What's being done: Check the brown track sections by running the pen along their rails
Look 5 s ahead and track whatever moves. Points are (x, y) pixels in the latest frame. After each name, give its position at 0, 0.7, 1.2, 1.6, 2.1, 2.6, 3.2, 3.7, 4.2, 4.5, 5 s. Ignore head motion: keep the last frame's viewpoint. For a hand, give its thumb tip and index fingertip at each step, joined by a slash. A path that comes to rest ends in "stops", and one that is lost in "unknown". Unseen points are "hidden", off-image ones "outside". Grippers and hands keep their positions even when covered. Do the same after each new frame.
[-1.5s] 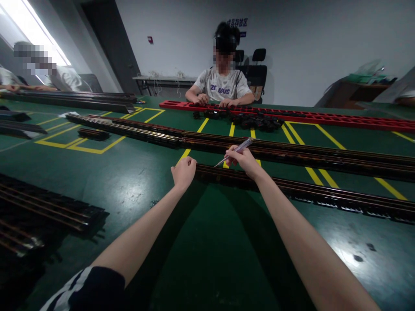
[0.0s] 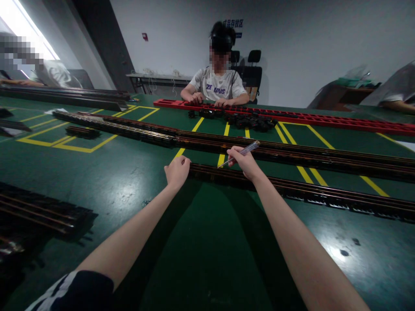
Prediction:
long brown track section: (293, 190) (292, 190) (292, 190) (293, 189) (293, 189) (292, 189) (285, 187) stops
left hand: (185, 159)/(191, 165) (186, 160)/(191, 165) (186, 160)/(191, 164) (186, 159)/(191, 162) (214, 176)/(215, 169) (210, 173)/(212, 168) (201, 170)/(212, 163) (211, 174)/(213, 165) (213, 174)/(212, 166) (213, 173)/(212, 167) (209, 172)/(211, 166)
right hand: (226, 150)/(230, 159) (228, 148)/(233, 159) (233, 148)/(237, 158) (232, 150)/(236, 158) (233, 150)/(235, 158) (232, 150)/(235, 158) (226, 150)/(229, 159) (230, 150)/(232, 159) stops

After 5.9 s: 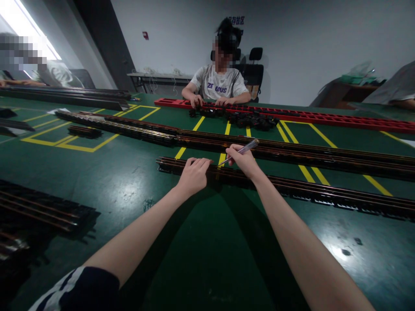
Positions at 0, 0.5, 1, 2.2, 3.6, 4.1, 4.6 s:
left hand: (203, 171)/(213, 163) (215, 174)/(213, 164) (215, 174)/(212, 165) (207, 172)/(212, 168) (207, 171)/(211, 168) (203, 169)/(211, 165) (203, 170)/(212, 164)

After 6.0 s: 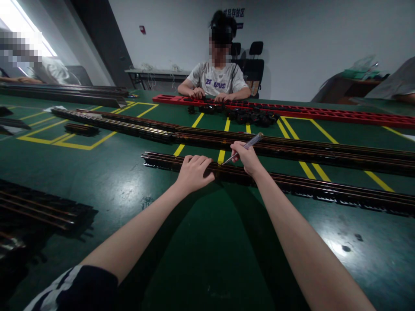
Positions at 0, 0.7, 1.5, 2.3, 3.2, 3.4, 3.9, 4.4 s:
left hand: (212, 171)/(213, 163) (214, 170)/(212, 162) (215, 172)/(212, 163) (208, 169)/(209, 162) (206, 167)/(210, 163) (202, 167)/(210, 163) (201, 167)/(211, 161) (213, 171)/(212, 161)

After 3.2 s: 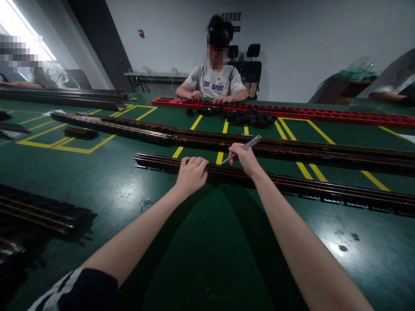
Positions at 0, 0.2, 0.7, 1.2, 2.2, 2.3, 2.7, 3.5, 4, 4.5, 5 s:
long brown track section: (265, 181) (263, 181) (262, 179) (261, 179) (261, 179) (260, 180) (258, 179) (258, 179) (256, 179) stops

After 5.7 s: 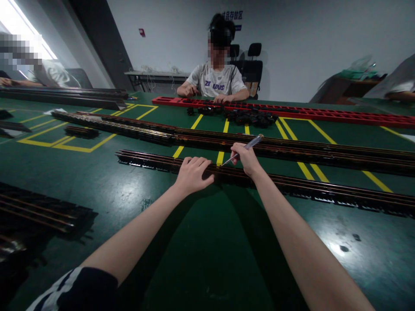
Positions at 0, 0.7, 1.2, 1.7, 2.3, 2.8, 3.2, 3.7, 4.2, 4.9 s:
left hand: (213, 174)/(212, 164) (213, 174)/(212, 165) (213, 174)/(211, 164) (213, 174)/(212, 164) (213, 174)/(212, 164) (214, 174)/(211, 164) (214, 174)/(211, 165) (213, 173)/(211, 164) (210, 172)/(212, 164) (202, 169)/(212, 163)

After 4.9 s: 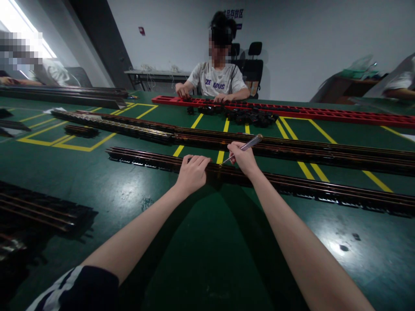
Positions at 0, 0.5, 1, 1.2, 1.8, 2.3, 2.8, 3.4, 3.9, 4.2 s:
left hand: (202, 169)/(212, 162) (200, 168)/(212, 162) (206, 171)/(212, 162) (207, 172)/(211, 163) (208, 172)/(212, 163) (210, 172)/(212, 163) stops

